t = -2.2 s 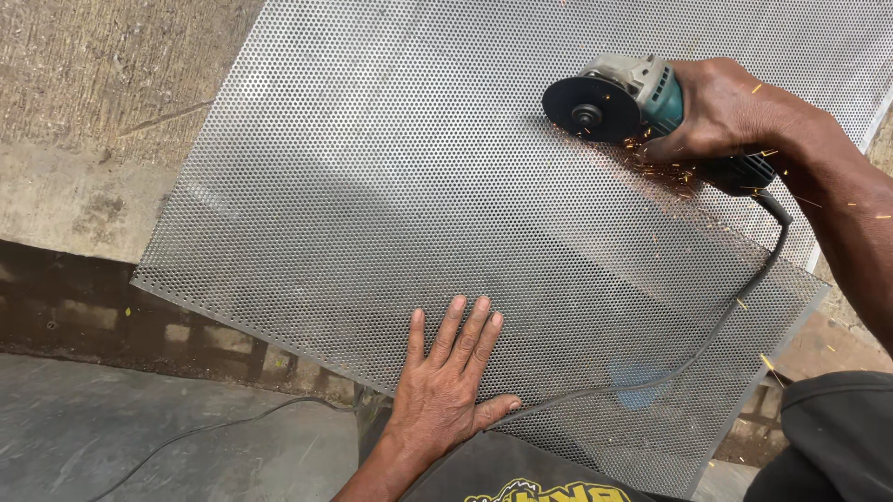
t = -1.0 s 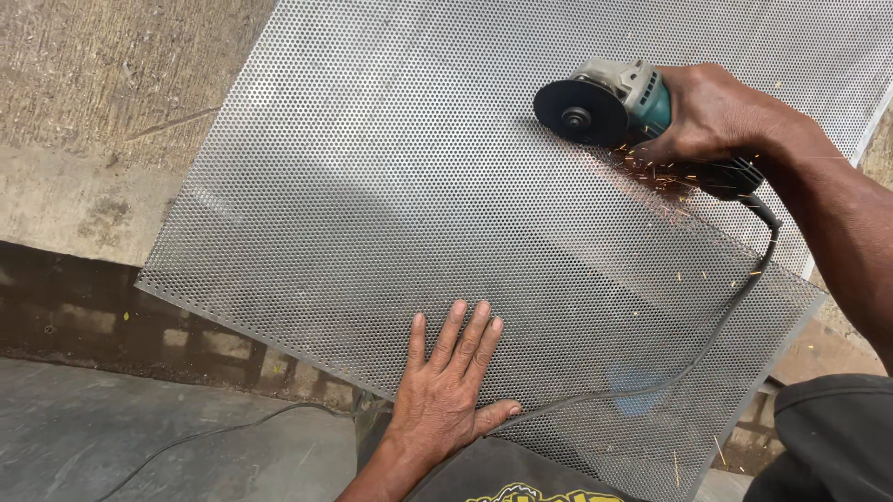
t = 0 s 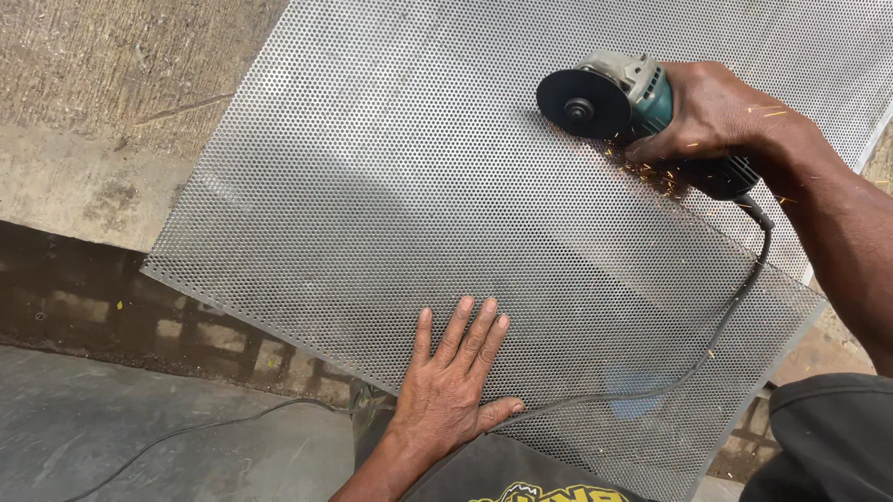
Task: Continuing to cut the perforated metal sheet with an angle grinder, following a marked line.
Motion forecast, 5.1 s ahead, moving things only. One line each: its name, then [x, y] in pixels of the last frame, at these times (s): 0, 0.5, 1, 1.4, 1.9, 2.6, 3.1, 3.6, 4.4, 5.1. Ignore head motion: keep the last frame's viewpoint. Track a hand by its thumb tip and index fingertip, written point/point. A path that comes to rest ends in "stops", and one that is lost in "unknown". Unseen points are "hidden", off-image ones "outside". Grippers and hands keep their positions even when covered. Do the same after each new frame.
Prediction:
teal corded angle grinder: [647, 113] [645, 109] [635, 102] [636, 103] [636, 105] [629, 95] [628, 98] [627, 95] [620, 87] [616, 85]
right hand: [632, 162]/[629, 112] [635, 154]/[635, 107] [625, 149]/[624, 104] [620, 150]/[623, 104] [619, 155]/[620, 110] [614, 144]/[620, 104] [614, 146]/[618, 105] [612, 145]/[615, 103] [608, 137]/[611, 91] [603, 136]/[606, 91]

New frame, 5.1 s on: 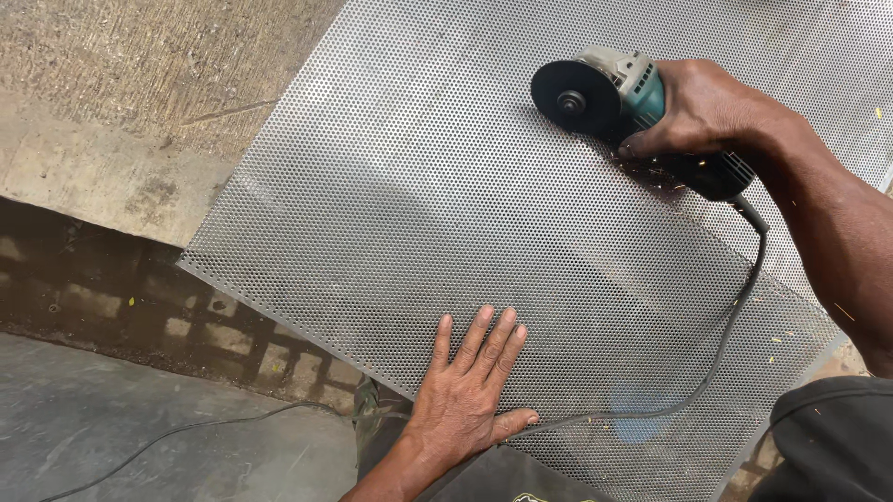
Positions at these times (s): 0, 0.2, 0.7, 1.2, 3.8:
teal corded angle grinder: [640, 109] [638, 105] [636, 103] [634, 105] [858, 81]
left hand: [544, 414]/[524, 325] [544, 413]/[524, 326] [545, 415]/[525, 325] [545, 416]/[524, 326] [395, 310]/[318, 190]
right hand: [627, 156]/[630, 115] [622, 153]/[628, 112] [617, 151]/[623, 109] [613, 153]/[619, 116] [785, 108]/[795, 119]

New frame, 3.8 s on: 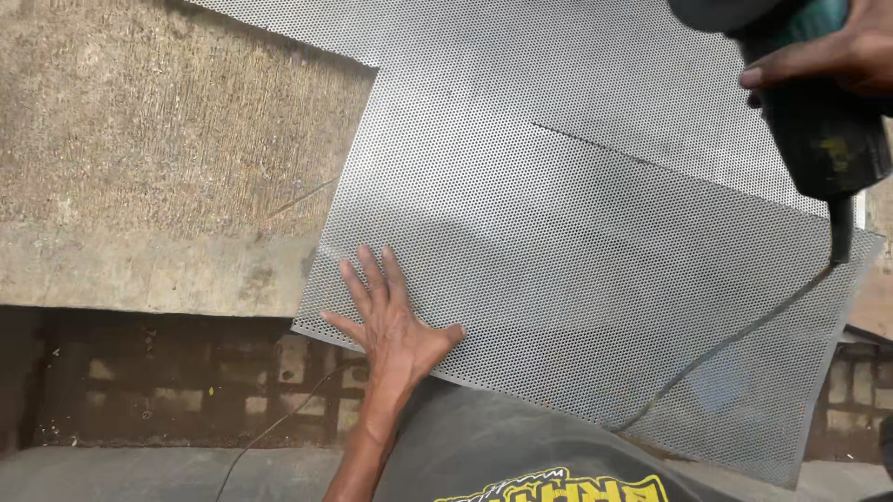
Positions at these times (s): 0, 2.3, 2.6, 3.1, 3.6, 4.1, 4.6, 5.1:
teal corded angle grinder: [795, 49] hidden [625, 84] [619, 93] [616, 98] [609, 93] stops
left hand: [466, 332]/[380, 249] [458, 282]/[435, 247] [468, 283]/[432, 242] [474, 277]/[433, 243] stops

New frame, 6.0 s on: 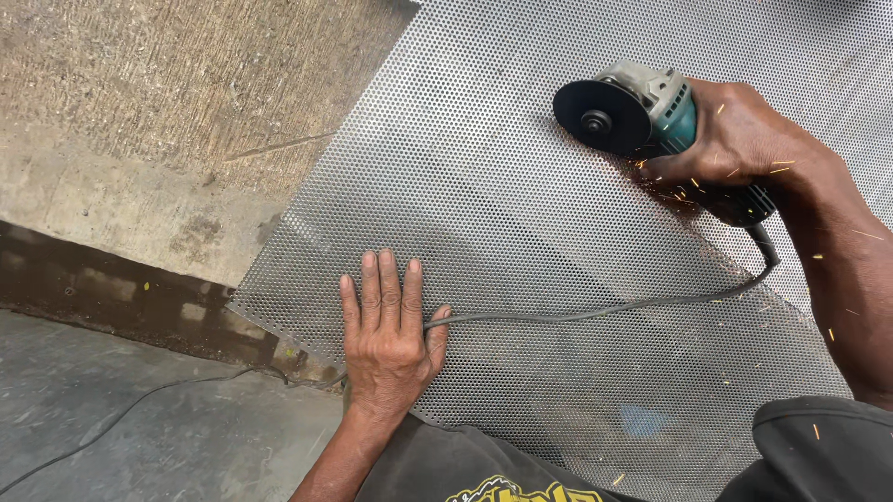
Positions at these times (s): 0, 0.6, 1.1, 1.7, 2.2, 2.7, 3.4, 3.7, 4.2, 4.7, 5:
teal corded angle grinder: [666, 131] [652, 114] [655, 116] [656, 121] [647, 109] [642, 102] [634, 98] [634, 96] [633, 93] [620, 86] [615, 91]
right hand: [653, 176]/[648, 117] [637, 159]/[638, 114] [639, 159]/[639, 111] [640, 167]/[638, 105] [628, 155]/[629, 104] [627, 150]/[627, 98] [615, 148]/[620, 94] [611, 149]/[614, 87] [610, 144]/[619, 87] [604, 134]/[609, 76] [597, 143]/[604, 91]

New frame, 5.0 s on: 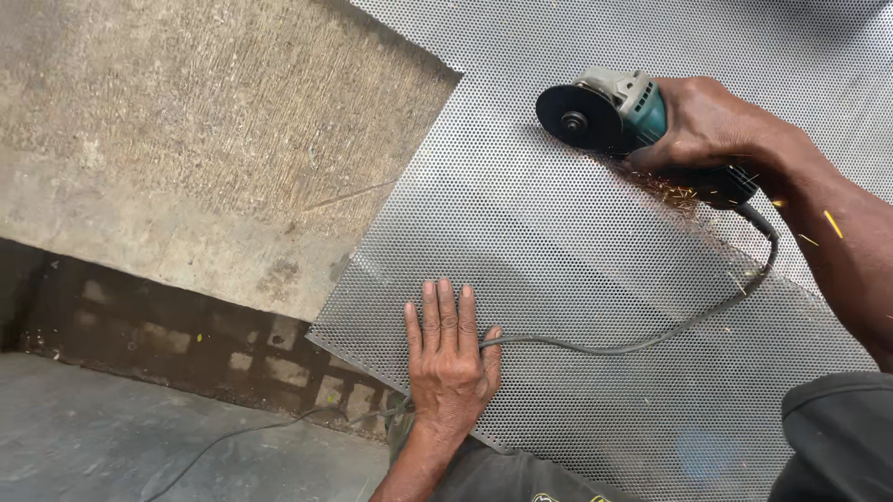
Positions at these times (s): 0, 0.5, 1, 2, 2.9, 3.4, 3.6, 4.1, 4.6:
teal corded angle grinder: [640, 127] [633, 121] [631, 120] [620, 111] [609, 102] [607, 102] [605, 100] [600, 97] [592, 93]
right hand: [629, 173]/[629, 128] [621, 165]/[620, 120] [620, 160]/[621, 120] [610, 154]/[610, 114] [597, 147]/[598, 108] [598, 146]/[598, 111] [592, 145]/[594, 110] [589, 142]/[591, 104] [576, 139]/[583, 101]

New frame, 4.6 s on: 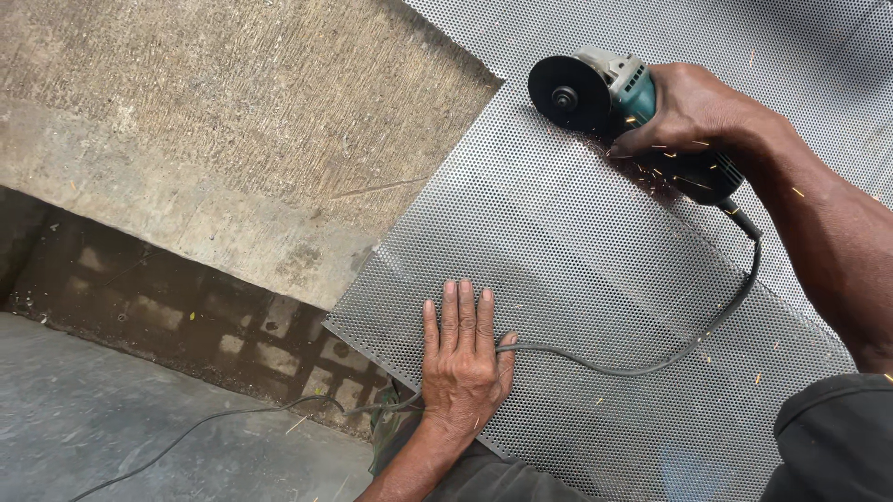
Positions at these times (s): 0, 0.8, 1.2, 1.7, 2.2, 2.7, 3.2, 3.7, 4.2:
teal corded angle grinder: [632, 113] [628, 110] [622, 105] [621, 105] [619, 99] [612, 91] stops
right hand: [612, 157]/[621, 120] [612, 153]/[614, 119] [603, 147]/[609, 109] [607, 147]/[610, 109] [602, 140]/[613, 103] [592, 134]/[606, 98] [592, 138]/[603, 101] [590, 136]/[601, 104] [595, 131]/[600, 97]

